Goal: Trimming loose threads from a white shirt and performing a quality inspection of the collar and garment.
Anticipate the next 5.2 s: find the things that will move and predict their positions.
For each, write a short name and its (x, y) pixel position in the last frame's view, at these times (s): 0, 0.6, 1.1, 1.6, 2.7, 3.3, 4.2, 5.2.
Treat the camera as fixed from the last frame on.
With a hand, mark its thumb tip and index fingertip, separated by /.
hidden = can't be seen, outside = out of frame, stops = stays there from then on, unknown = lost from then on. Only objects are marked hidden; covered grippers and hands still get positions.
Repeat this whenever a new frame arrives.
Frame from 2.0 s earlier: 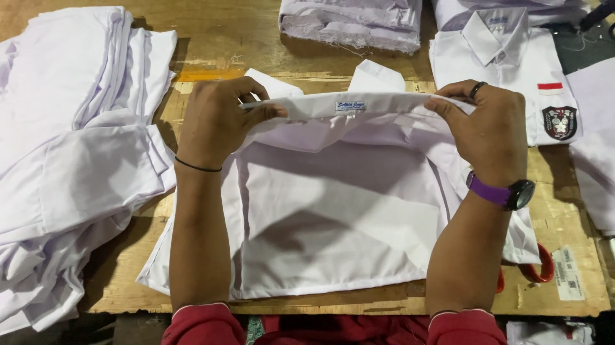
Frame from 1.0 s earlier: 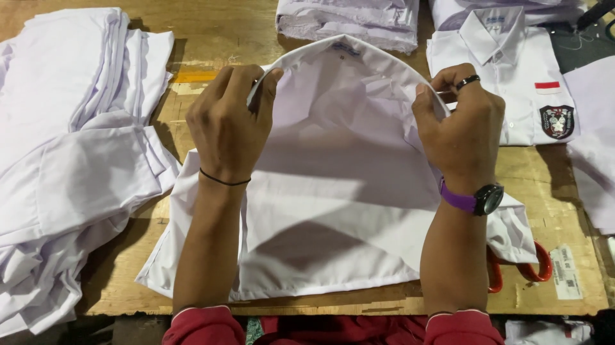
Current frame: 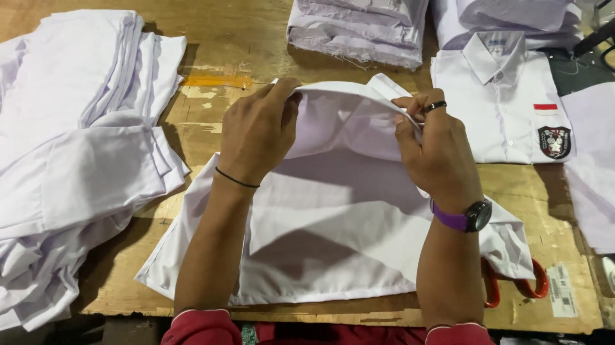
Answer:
left hand: (293, 101)/(297, 91) (291, 101)/(306, 59) (273, 97)/(302, 51) (298, 128)/(318, 81) (320, 101)/(318, 89) (303, 94)/(311, 99) (274, 71)/(283, 101) (297, 149)/(335, 76)
right hand: (403, 114)/(412, 114) (394, 125)/(396, 94) (423, 157)/(403, 90) (404, 142)/(399, 97) (425, 97)/(418, 101) (406, 113)/(404, 92) (405, 125)/(419, 103) (409, 133)/(426, 87)

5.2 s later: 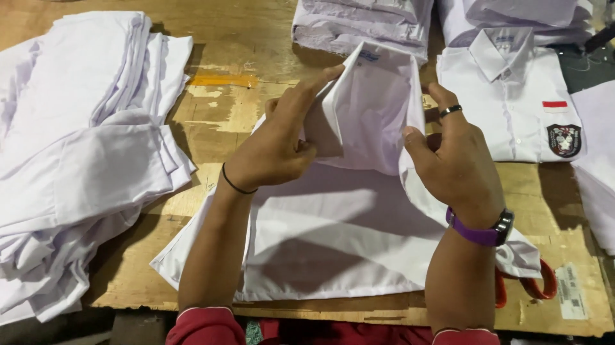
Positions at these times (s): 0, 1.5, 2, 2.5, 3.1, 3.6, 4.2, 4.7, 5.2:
white collared shirt: (346, 187) (343, 218) (344, 211) (344, 209) (343, 211) (343, 210) (344, 208) (349, 199) (346, 188)
left hand: (302, 148)/(339, 75) (323, 154)/(357, 132) (309, 139)/(346, 114) (293, 144)/(326, 120) (359, 162)/(357, 142) (353, 183)/(359, 151) (319, 129)/(321, 140) (278, 96)/(272, 91) (259, 67)/(229, 45)
right hand: (413, 132)/(431, 86) (417, 150)/(390, 117) (418, 139)/(393, 114) (421, 152)/(405, 129) (376, 166)/(379, 140) (378, 182)/(389, 148) (412, 164)/(431, 150) (466, 138)/(474, 126) (440, 133)/(447, 139)

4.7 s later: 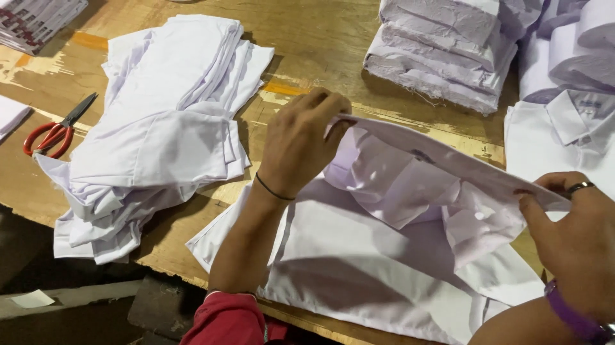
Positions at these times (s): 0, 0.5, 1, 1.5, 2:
white collared shirt: (389, 228) (389, 216) (391, 211) (391, 217) (393, 227)
left hand: (348, 117)/(344, 112) (337, 89)/(318, 66) (357, 120)/(350, 118) (344, 127)/(344, 126) (330, 127)/(335, 122)
right hand: (526, 197)/(539, 186) (498, 185)/(505, 193) (540, 154)/(546, 151) (557, 160)/(561, 149) (552, 179)/(552, 163)

